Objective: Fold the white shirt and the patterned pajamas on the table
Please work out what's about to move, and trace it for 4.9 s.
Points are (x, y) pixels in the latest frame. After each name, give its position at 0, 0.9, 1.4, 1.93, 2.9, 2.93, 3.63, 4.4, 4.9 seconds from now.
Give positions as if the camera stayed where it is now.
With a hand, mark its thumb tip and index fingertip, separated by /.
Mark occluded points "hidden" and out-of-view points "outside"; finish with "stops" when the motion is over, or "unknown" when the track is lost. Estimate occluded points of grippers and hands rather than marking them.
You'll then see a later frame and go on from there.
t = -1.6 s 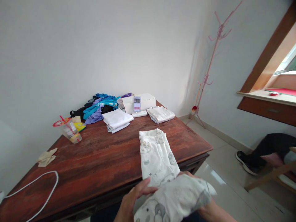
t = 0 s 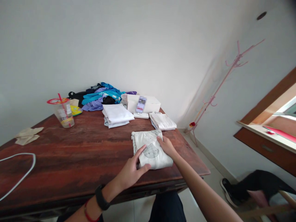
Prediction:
patterned white pajamas: (151, 150) (149, 154) (148, 157) (149, 158) (148, 159) (147, 159) (148, 158) (147, 158) (146, 156)
left hand: (150, 167)/(146, 146) (141, 162)/(141, 149) (155, 152)/(161, 141) (156, 144)/(161, 140) (152, 139)/(156, 135) (152, 139)/(155, 135) (151, 138)/(153, 134) (151, 138)/(153, 135) (149, 136)/(152, 135)
right hand: (157, 137)/(156, 140) (164, 160)/(163, 149) (160, 156)/(157, 144) (137, 176)/(137, 155) (142, 165)/(147, 147) (142, 165)/(146, 147) (151, 172)/(145, 148) unknown

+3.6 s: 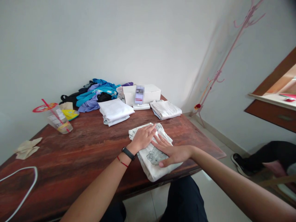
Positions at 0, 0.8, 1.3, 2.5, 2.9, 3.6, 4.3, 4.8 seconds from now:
patterned white pajamas: (155, 152) (157, 152) (156, 151) (161, 158) (159, 156) (170, 86) (166, 104) (166, 104)
left hand: (155, 130)/(156, 125) (155, 130)/(157, 125) (153, 128)/(156, 126) (164, 145)/(162, 131) (151, 129)/(152, 124) (139, 124)/(142, 124) (140, 127)/(143, 126) (142, 127)/(144, 127)

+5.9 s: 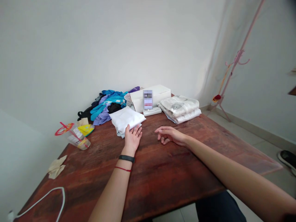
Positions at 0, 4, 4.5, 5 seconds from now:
white collared shirt: (127, 118) (164, 140) (164, 153) (165, 168)
left hand: (129, 125)/(134, 126) (144, 128)/(148, 131) unknown

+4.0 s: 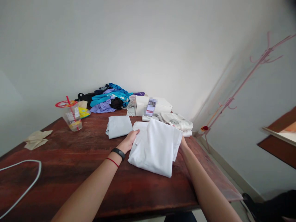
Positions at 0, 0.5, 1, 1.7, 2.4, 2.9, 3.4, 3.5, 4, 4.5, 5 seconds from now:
white collared shirt: (155, 147) (152, 158) (149, 173) (150, 171) (150, 173) (150, 172) (132, 166) (131, 169) (138, 171) (151, 177) (151, 178)

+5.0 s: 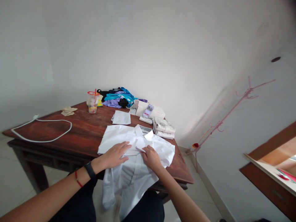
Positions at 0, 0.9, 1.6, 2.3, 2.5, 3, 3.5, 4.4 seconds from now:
white collared shirt: (135, 159) (135, 159) (134, 162) (134, 151) stops
left hand: (126, 157)/(131, 147) (101, 124)/(104, 125) (128, 151)/(135, 141) (138, 132)/(139, 136) stops
right hand: (142, 153)/(141, 152) (155, 165)/(155, 153) (150, 153)/(146, 149) (153, 108)/(154, 107) (151, 107)/(153, 106) (151, 109)/(153, 107) (149, 112)/(153, 106) (149, 112)/(153, 106)

